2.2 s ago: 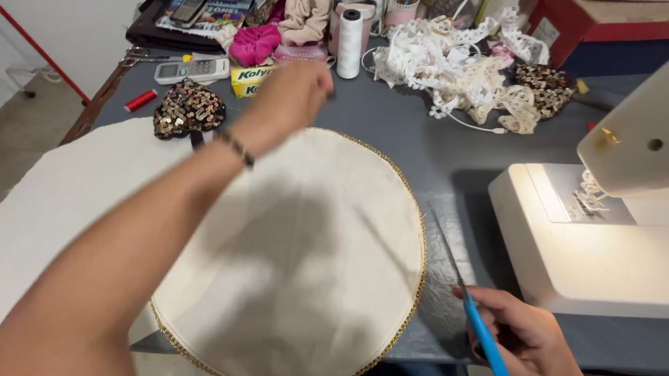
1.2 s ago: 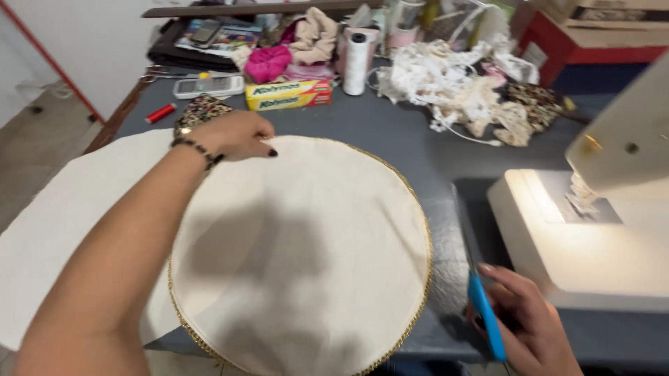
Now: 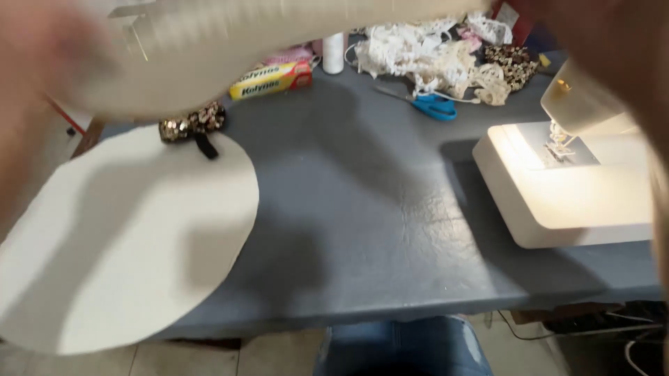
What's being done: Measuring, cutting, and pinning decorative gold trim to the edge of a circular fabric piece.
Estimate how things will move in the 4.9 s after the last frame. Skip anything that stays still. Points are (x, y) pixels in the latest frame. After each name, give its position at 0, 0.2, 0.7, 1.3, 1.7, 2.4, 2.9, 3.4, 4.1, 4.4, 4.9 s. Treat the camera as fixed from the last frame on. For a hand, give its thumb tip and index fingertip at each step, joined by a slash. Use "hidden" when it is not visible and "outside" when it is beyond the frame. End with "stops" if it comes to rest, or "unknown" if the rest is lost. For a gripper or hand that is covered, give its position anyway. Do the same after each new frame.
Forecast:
white fabric circle with gold trim: (230, 42) (339, 178) (352, 210) (344, 220) (354, 207) (354, 207) (354, 207) (339, 198) (341, 195) (344, 199) (337, 215)
left hand: (86, 182)/(114, 173) (238, 265)/(251, 246) (253, 307)/(268, 282) (380, 188)/(351, 134) (374, 144)/(340, 114) (439, 158)/(430, 129) (453, 247)/(478, 221) (436, 224)/(448, 183) (408, 354)/(441, 325) (329, 359)/(358, 326) (294, 313)/(310, 295)
right hand: (514, 23)/(547, 50) (467, 194)/(453, 192) (462, 275)/(438, 265) (442, 327)/(424, 248) (461, 320)/(427, 251) (464, 308)/(435, 241) (574, 337)/(493, 289) (552, 325)/(511, 289) (493, 279)/(495, 271) (484, 266)/(474, 254) (471, 257)/(454, 252)

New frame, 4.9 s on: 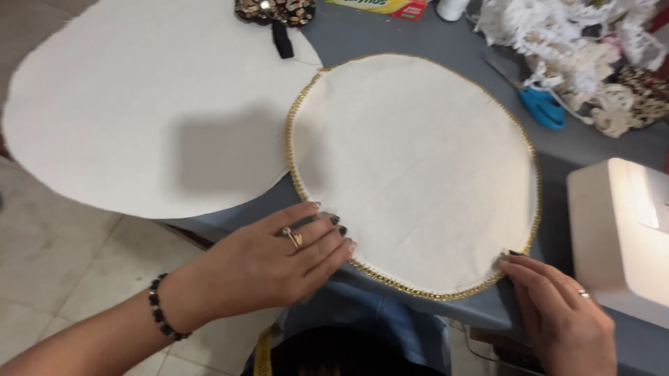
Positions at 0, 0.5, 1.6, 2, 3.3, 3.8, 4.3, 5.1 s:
left hand: (329, 254)/(351, 244) (281, 212)/(335, 206) (343, 79)/(351, 58) (343, 71)/(353, 51) (342, 62)/(351, 42) (341, 62)/(354, 43) (342, 59)/(351, 41) (340, 57)/(348, 38)
right hand: (517, 276)/(502, 263) (497, 303)/(486, 291) (366, 53)/(359, 46) (364, 60)/(361, 57) (352, 64)/(356, 63) (352, 63)/(356, 63) (352, 66)/(351, 60) (361, 63)/(350, 58)

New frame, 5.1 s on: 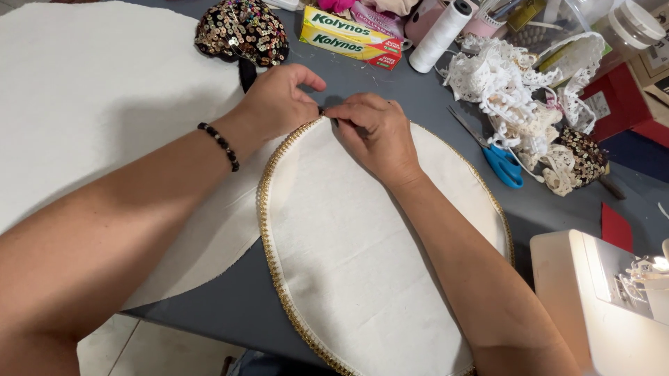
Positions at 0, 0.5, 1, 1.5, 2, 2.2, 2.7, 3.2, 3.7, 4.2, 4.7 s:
white fabric circle with gold trim: (383, 245) (385, 250) (387, 257) (389, 293) (390, 245) (390, 245) (390, 245) (390, 245) (401, 290) (406, 292) (402, 295)
blue-handled scissors: (491, 154) (491, 154) (491, 154) (491, 154) (491, 154) (489, 158) (507, 171) outside outside outside outside
left hand: (315, 112)/(324, 91) (316, 117)/(328, 90) (326, 112)/(326, 94) (317, 156)/(338, 155) outside (301, 344)/(328, 333) (319, 323)/(330, 339) outside outside outside outside
right hand: (338, 121)/(327, 116) (338, 121)/(324, 118) (392, 126)/(379, 106) (464, 187)/(458, 157) (501, 164)/(480, 148) (510, 176)/(498, 144) (519, 195)/(533, 173) outside outside outside outside

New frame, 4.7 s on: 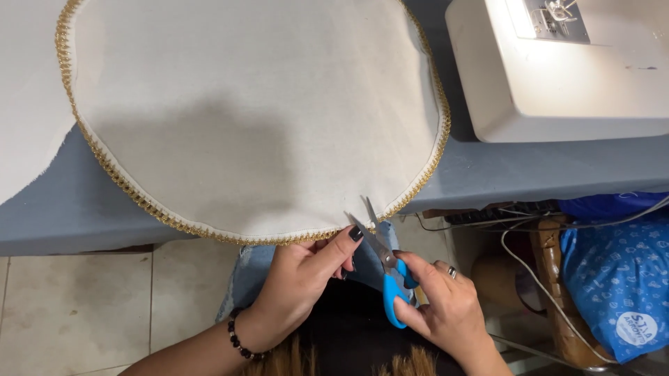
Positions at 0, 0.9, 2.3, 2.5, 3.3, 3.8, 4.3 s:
white fabric circle with gold trim: (253, 104) (251, 104) (247, 104) (244, 102) (213, 102) (237, 109) (234, 133)
blue-handled scissors: (389, 267) (391, 269) (417, 278) (418, 229) (303, 78) (303, 78) (303, 25)
left hand: (354, 233)/(348, 271) (359, 231)/(355, 261) (317, 238)/(321, 282) (322, 238)/(325, 275) (327, 247)/(316, 291) (299, 262)/(295, 279) (220, 260)/(233, 309)
right hand: (395, 291)/(401, 259) (398, 295)/(399, 266) (412, 290)/(415, 254) (419, 252)/(437, 223) (340, 246)/(343, 228) (350, 194)/(343, 155) (321, 60)/(311, 29)

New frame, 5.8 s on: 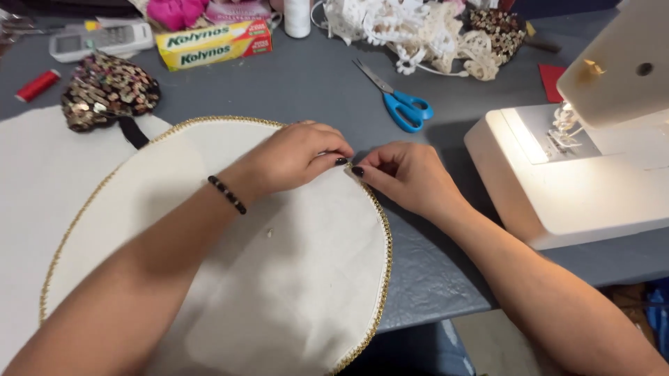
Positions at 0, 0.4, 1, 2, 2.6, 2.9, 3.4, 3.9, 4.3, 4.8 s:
white fabric circle with gold trim: (225, 251) (221, 244) (226, 241) (238, 289) (242, 257) (241, 254) (243, 244) (233, 240) (238, 247) (252, 265)
left hand: (342, 153)/(351, 154) (333, 152)/(347, 148) (318, 128)/(336, 130) (226, 215)/(229, 226) (178, 136)/(183, 112) (132, 173)/(112, 167) (139, 169)/(115, 157) (131, 161)/(119, 130) (264, 223)/(263, 218) (314, 23)/(337, 2)
right hand: (363, 168)/(365, 171) (380, 152)/(380, 150) (394, 120)/(395, 106) (337, 201)/(325, 199) (340, 186)/(332, 156) (342, 181)/(328, 163) (339, 174)/(331, 157) (349, 165)/(340, 149) (345, 173)/(340, 144) (346, 174)/(340, 142)

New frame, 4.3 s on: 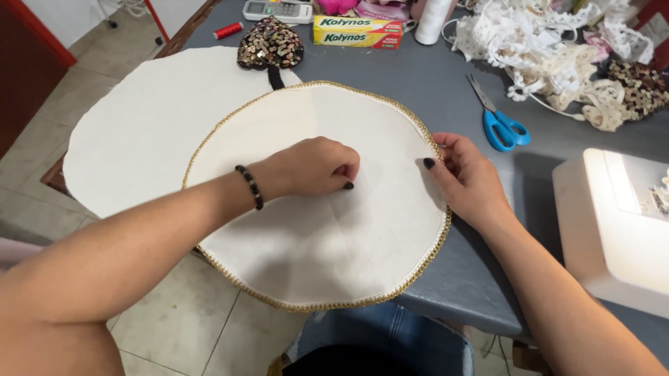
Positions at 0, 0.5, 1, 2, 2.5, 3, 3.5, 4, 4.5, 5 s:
white fabric circle with gold trim: (319, 195) (325, 212) (312, 197) (299, 143) (258, 93) outside outside outside outside outside
left hand: (345, 184)/(346, 180) (446, 34)/(473, 20) (273, 108)/(243, 104) (262, 71)/(332, 17) outside outside outside outside (331, 40)/(335, 29) (320, 8)/outside
right hand: (427, 165)/(431, 141) (428, 167)/(432, 140) (431, 167)/(436, 135) (465, 139)/(465, 116) (447, 152)/(431, 151) (410, 184)/(413, 170) (407, 184)/(411, 170) (408, 183)/(410, 168) (409, 184)/(410, 167) (409, 188)/(413, 170)

